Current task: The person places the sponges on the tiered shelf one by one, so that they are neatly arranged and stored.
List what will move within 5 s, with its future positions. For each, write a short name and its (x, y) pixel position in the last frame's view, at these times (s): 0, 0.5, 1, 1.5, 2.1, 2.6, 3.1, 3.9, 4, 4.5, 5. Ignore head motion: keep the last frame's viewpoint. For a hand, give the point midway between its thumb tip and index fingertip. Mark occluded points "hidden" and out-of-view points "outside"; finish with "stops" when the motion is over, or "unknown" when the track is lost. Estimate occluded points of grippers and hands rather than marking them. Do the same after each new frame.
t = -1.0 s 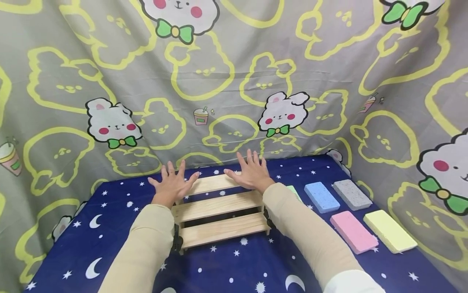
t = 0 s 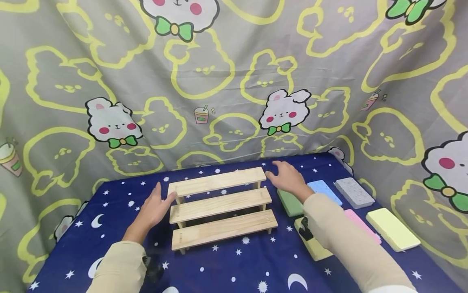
green sponge: (292, 203) (292, 203) (287, 197) (286, 196) (288, 194) (286, 185) (285, 169) (256, 168) (250, 169) (228, 176) (211, 178)
left hand: (165, 187) (174, 207) (180, 212) stops
right hand: (270, 167) (294, 190) (294, 206) (293, 207) (296, 201) (295, 191) (294, 176) (265, 170) (259, 171) (235, 177) (216, 179)

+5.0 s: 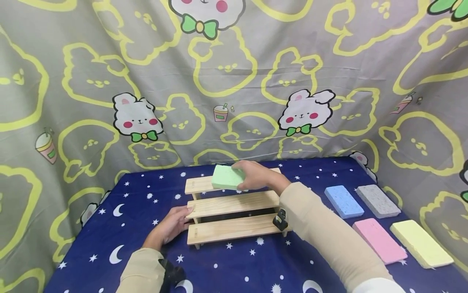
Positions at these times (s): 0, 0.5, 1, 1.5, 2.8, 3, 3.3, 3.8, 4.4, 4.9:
green sponge: (230, 177) (217, 182) stops
right hand: (234, 178) (221, 181) (218, 181) (222, 182) (281, 171) (291, 172) (304, 175) (322, 182) (342, 193) (348, 201)

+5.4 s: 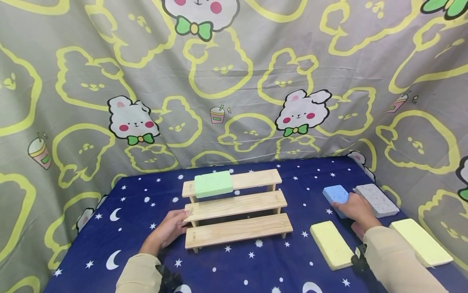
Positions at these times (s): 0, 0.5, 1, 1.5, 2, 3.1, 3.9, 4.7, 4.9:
blue sponge: (339, 199) (332, 196) (316, 185) (298, 176) (274, 175) (253, 177) stops
right hand: (347, 202) (339, 197) (323, 185) (302, 174) (277, 174) (254, 176) (255, 169) (288, 173) (296, 178)

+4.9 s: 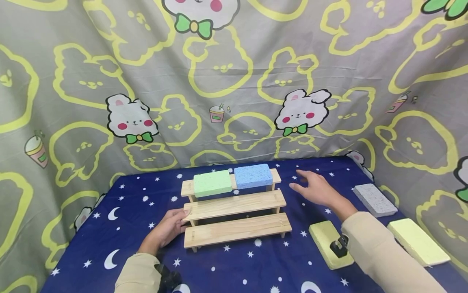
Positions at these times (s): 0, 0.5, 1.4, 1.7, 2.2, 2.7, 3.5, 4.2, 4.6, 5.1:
yellow sponge: (330, 244) (330, 244) (330, 244) (330, 244) (328, 243) (323, 238) (289, 230) (250, 216) (235, 214) (223, 213)
right hand: (296, 178) (314, 199) (334, 240) (329, 240) (327, 244) (322, 237) (287, 228) (249, 218) (234, 216) (223, 216)

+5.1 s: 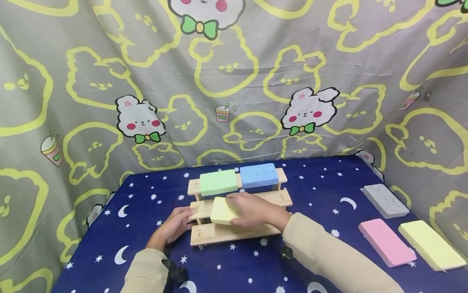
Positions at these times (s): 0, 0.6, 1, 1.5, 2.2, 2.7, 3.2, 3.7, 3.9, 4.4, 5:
right hand: (228, 215) (226, 219) (227, 220) (222, 219) (239, 212) (259, 210) (278, 204) (308, 197) (321, 192) (363, 187) (391, 197)

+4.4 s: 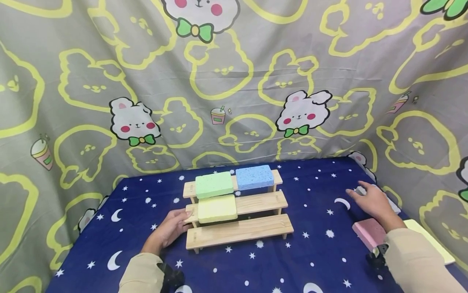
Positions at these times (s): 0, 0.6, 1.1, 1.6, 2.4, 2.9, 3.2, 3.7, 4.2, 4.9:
gray sponge: (377, 199) (375, 200) (375, 199) (374, 198) (352, 185) (333, 181) (322, 184) (307, 198) (291, 204) (268, 203)
right hand: (356, 187) (383, 197) (382, 204) (384, 207) (359, 191) (339, 187) (329, 186) (313, 200) (296, 205) (273, 205)

